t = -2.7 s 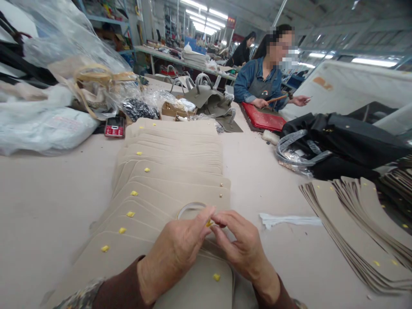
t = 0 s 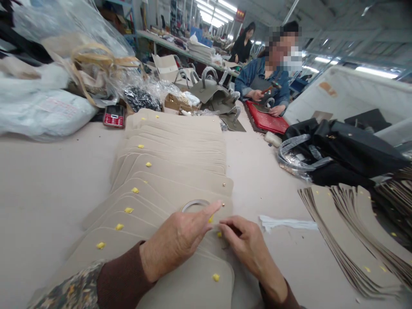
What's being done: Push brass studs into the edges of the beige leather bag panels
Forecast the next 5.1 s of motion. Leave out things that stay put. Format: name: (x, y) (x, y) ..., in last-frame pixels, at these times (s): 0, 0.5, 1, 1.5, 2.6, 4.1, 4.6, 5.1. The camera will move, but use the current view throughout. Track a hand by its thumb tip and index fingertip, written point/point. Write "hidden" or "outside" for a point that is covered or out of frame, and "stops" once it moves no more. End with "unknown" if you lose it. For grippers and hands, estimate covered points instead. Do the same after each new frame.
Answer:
roll of thin yellow tape: (196, 213) (201, 215) (199, 208) (194, 201) (194, 201) (192, 200) (189, 203) (189, 203)
left hand: (210, 226)/(221, 205) (210, 231)/(219, 223) (212, 216)/(213, 228) (206, 219)/(206, 222) (205, 216)/(210, 219) (201, 212)/(203, 219) (198, 217)/(202, 221) (198, 217)/(202, 222)
right hand: (224, 227)/(219, 230) (223, 229)/(216, 235) (219, 218)/(218, 224) (226, 204)/(226, 211) (222, 210)/(221, 217) (227, 202)/(226, 207) (219, 220)/(219, 228) (224, 222)/(222, 227)

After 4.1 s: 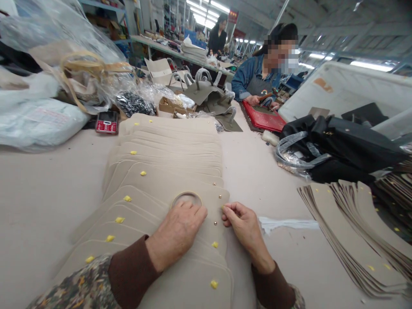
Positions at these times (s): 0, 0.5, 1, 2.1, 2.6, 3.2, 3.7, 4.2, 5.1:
roll of thin yellow tape: (187, 206) (185, 208) (185, 209) (194, 213) (197, 206) (190, 202) (183, 201) (181, 199) (187, 209)
left hand: (197, 217)/(199, 225) (194, 223)/(198, 227) (195, 224)/(199, 228) (206, 230)/(211, 227) (209, 219)/(210, 225) (203, 219)/(203, 221) (200, 220)/(202, 222) (196, 219)/(199, 219) (201, 217)/(199, 227)
right hand: (224, 206)/(223, 211) (216, 225)/(216, 233) (221, 227)/(220, 232) (217, 227)/(211, 233) (223, 206)/(223, 212) (219, 201)/(220, 202) (217, 205)/(215, 209) unknown

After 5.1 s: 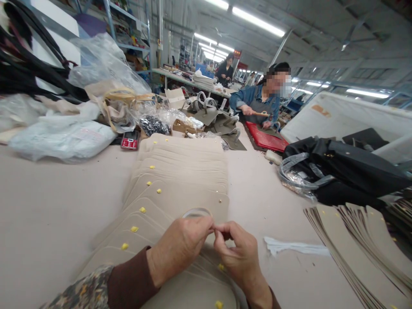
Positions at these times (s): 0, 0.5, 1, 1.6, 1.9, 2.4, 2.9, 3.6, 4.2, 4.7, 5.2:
roll of thin yellow tape: (197, 221) (199, 207) (189, 212) (189, 213) (189, 214) (196, 214) (201, 218) (198, 212) stops
left hand: (210, 229)/(208, 239) (210, 217)/(209, 225) (197, 227)/(199, 233) (197, 228)/(200, 233) (196, 228)/(200, 234) (204, 227)/(213, 220) (210, 232)/(216, 224) (209, 230)/(210, 235) (205, 233)/(207, 235) (203, 230)/(207, 233) (210, 226)/(218, 209)
right hand: (221, 233)/(215, 236) (224, 211)/(225, 216) (219, 221)/(221, 227) (219, 226)/(219, 221) (220, 232)/(218, 235) (217, 236)/(216, 245) (220, 232)/(213, 236) (224, 216)/(223, 221) (222, 215)/(225, 213) (221, 216)/(218, 221) (219, 223)/(213, 219)

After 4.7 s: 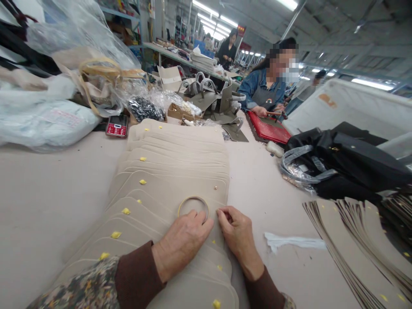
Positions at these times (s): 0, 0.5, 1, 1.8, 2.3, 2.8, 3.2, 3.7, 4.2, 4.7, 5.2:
roll of thin yellow tape: (193, 211) (196, 214) (194, 215) (189, 202) (188, 202) (188, 203) (195, 208) (197, 209) (199, 211) (192, 202) (190, 203)
left hand: (202, 229)/(206, 232) (210, 228)/(220, 209) (204, 225)/(206, 233) (198, 217)/(200, 222) (198, 217)/(200, 221) (198, 218)/(200, 223) (206, 220)/(214, 215) (208, 226)/(215, 212) (208, 223)/(209, 234) (203, 222)/(202, 225) (202, 222)/(201, 226)
right hand: (221, 214)/(218, 218) (221, 224)/(214, 220) (218, 228)/(212, 233) (216, 216)/(214, 221) (219, 214)/(221, 212) (215, 214)/(214, 220) (219, 223)/(215, 223) (217, 222)/(211, 227) (216, 211)/(216, 217) (217, 205)/(214, 208) (221, 203)/(222, 196)

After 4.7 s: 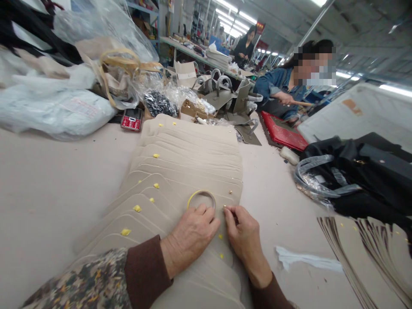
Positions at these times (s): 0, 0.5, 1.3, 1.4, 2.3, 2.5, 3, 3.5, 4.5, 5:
roll of thin yellow tape: (202, 204) (200, 205) (201, 202) (204, 207) (209, 214) (211, 205) (197, 204) (199, 206) (207, 211) (210, 213)
left hand: (212, 227)/(211, 230) (211, 227)/(211, 231) (211, 223)/(213, 228) (213, 224)/(221, 223) (222, 230)/(222, 242) (221, 221)/(220, 229) (204, 222)/(209, 227) (205, 224)/(210, 229) (218, 228)/(230, 216) (221, 232)/(226, 229)
right hand: (228, 211)/(224, 214) (232, 209)/(233, 201) (224, 226)/(222, 231) (225, 223)/(223, 222) (230, 224)/(228, 229) (240, 216)/(238, 219) (233, 222)/(233, 229) (228, 229)/(224, 235) (232, 231)/(226, 232) (234, 234)/(225, 238)

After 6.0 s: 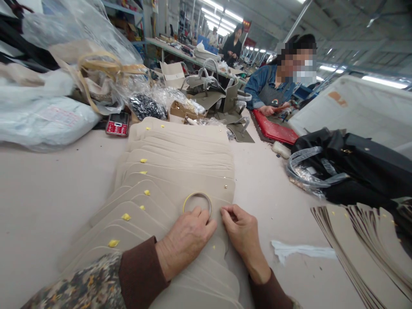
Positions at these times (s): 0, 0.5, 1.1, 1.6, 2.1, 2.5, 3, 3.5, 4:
roll of thin yellow tape: (197, 207) (200, 208) (195, 207) (201, 210) (196, 208) (194, 198) (193, 201) (192, 201) (200, 203)
left hand: (206, 229)/(207, 233) (204, 227)/(209, 231) (200, 222)/(211, 226) (191, 228)/(206, 221) (213, 233)/(208, 229) (207, 215)/(206, 220) (203, 217)/(205, 222) (202, 216)/(205, 221) (209, 218)/(214, 220)
right hand: (224, 211)/(221, 215) (226, 214)/(222, 214) (224, 224)/(218, 228) (207, 222)/(202, 218) unknown

